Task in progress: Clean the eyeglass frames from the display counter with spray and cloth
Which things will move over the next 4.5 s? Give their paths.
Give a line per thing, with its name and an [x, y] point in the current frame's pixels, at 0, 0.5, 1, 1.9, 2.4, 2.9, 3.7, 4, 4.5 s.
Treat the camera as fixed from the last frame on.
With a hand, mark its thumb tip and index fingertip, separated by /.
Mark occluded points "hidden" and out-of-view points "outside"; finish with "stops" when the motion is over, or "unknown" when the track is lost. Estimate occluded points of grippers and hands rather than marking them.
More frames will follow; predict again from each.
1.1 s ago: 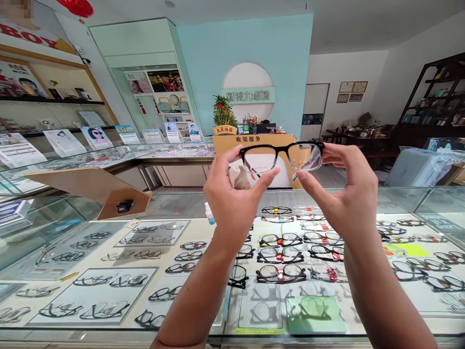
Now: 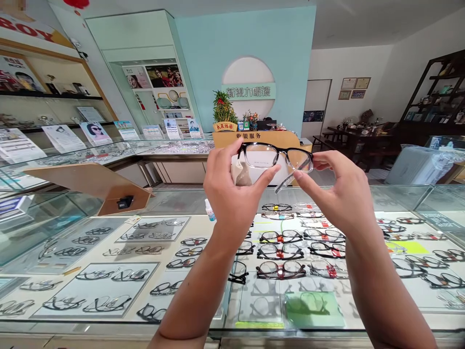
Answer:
black half-rim eyeglasses: [278, 156] [277, 157] [277, 157] [279, 153] [282, 151] [287, 154] [287, 154] stops
beige cleaning cloth: [242, 172] [242, 173] [242, 174] [241, 172] [245, 168] [246, 173] [248, 178] [249, 176] [251, 174]
right hand: [295, 174]/[308, 163] [292, 176]/[303, 170] [291, 177]/[303, 172] [293, 173]/[314, 160] [298, 170]/[323, 142] [334, 150]/[330, 147] [331, 147]/[323, 145] [333, 145]/[325, 146] [336, 145]/[329, 147]

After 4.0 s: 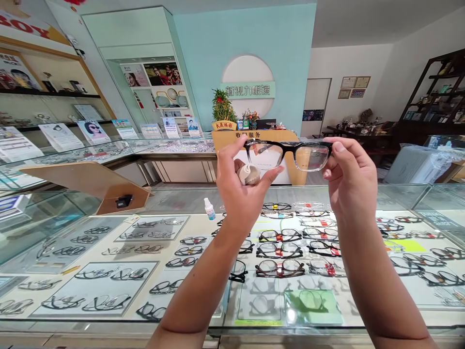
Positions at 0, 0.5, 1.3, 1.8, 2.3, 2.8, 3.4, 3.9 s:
black half-rim eyeglasses: [288, 154] [290, 153] [287, 153] [286, 156] [291, 156] [286, 152] [292, 156] [270, 203]
beige cleaning cloth: [248, 174] [250, 173] [247, 175] [247, 179] [246, 179] [254, 184] [266, 199] [205, 164]
left hand: [281, 167]/[245, 137] [280, 167]/[252, 138] [287, 169]/[246, 143] [292, 173]/[251, 141] [290, 183]/[245, 140] [270, 154]/[249, 144] [278, 155]/[283, 174] [226, 139]/[216, 151]
right hand: [332, 143]/[324, 145] [335, 143]/[328, 145] [326, 143]/[324, 153] [318, 148]/[318, 158] [330, 146]/[326, 149] [334, 149]/[326, 154] [289, 177]/[287, 174] [278, 209]/[279, 210]

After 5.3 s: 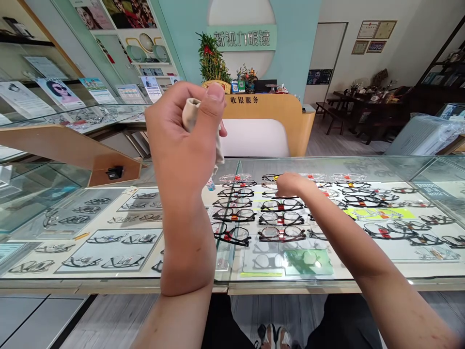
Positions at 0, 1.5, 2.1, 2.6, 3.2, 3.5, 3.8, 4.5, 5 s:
black half-rim eyeglasses: [278, 195] [286, 201] stops
thin pinkish round eyeglasses: hidden [261, 122] [276, 131] [267, 167] [275, 202] [281, 211] [284, 212] [275, 192] [272, 185]
beige cleaning cloth: [200, 124] [239, 140] [248, 149] [246, 179] [258, 201] [259, 214] [259, 214] [249, 207] [251, 203]
left hand: [222, 81]/[221, 116] [264, 121]/[258, 138] [258, 128]/[260, 139] [255, 167]/[256, 168] [273, 181]/[273, 186] [282, 193]/[280, 199] [288, 202]/[281, 205] [276, 183]/[264, 193] [273, 182]/[267, 188]
right hand: [278, 194]/[281, 193] [280, 147]/[266, 130] [321, 148]/[342, 167] [305, 174]/[300, 173] [326, 221]/[328, 206] [300, 220]/[305, 219] [286, 216]/[279, 215] [286, 188]/[275, 184] [294, 189]/[282, 189]

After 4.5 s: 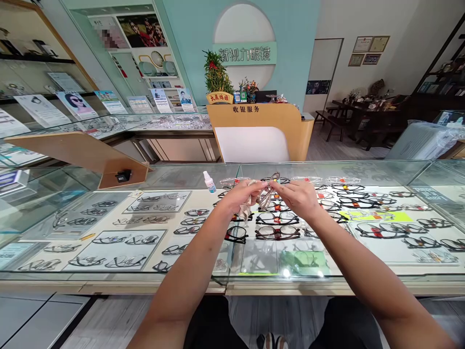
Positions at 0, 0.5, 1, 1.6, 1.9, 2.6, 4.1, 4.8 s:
thin pinkish round eyeglasses: [270, 191] [267, 184] [272, 185] [275, 182] [273, 180] [272, 178] [256, 169] [284, 170]
beige cleaning cloth: [246, 205] [248, 201] [253, 194] [258, 189] [259, 188] [259, 186] [243, 181] [244, 192]
left hand: [270, 182]/[260, 192] [267, 182]/[262, 188] [273, 183]/[268, 189] [273, 185]/[269, 188] [271, 184]/[269, 187] [267, 182]/[267, 184] [252, 173]/[252, 176] [246, 177]/[246, 170]
right hand: [280, 187]/[269, 184] [287, 188]/[276, 188] [311, 217]/[316, 214] [292, 196]/[280, 186] [274, 187]/[276, 187] [287, 171]/[285, 173] [278, 193]/[268, 186] [272, 185]/[271, 177]

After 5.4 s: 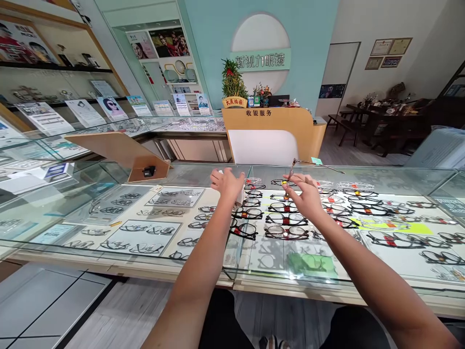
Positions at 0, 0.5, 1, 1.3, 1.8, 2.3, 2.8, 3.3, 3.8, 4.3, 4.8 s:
small white spray bottle: [220, 178] [220, 173] [269, 175] [272, 177] [267, 179] [272, 178] [270, 178] [268, 174] [224, 176] [222, 180] [225, 182]
left hand: [243, 174]/[232, 171] [238, 172]/[223, 167] [271, 172]/[266, 161] [272, 170]/[270, 166] [266, 169]/[270, 180] [276, 177]/[274, 186] [273, 176]/[270, 184] [267, 173]/[266, 180] [230, 181]/[225, 178] [227, 183]/[216, 175] [243, 189]/[238, 189]
right hand: [284, 186]/[282, 179] [288, 182]/[285, 176] [295, 176]/[287, 180] [295, 176]/[286, 179] [288, 183]/[281, 190] [288, 181]/[280, 189] [295, 174]/[286, 179] stops

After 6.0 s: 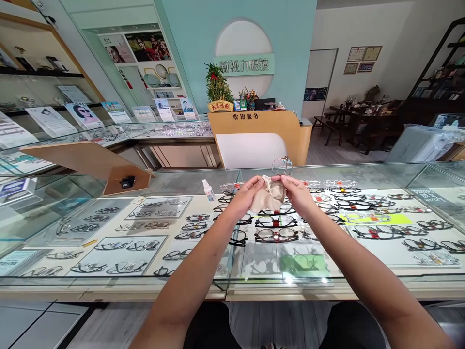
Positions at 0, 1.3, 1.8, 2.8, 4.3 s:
thin pinkish round eyeglasses: [280, 177] [278, 177] [277, 177] [277, 177] [267, 186]
beige cleaning cloth: [266, 197] [267, 203] [274, 205] [272, 198] [258, 191]
left hand: [265, 180]/[265, 184] [276, 192]/[279, 191] [281, 196]/[279, 190] [271, 183]/[275, 191] [261, 177]/[263, 182]
right hand: [281, 176]/[272, 180] [281, 178]/[272, 181] [278, 179]/[268, 183] [278, 180]/[265, 182] [270, 189]/[268, 201]

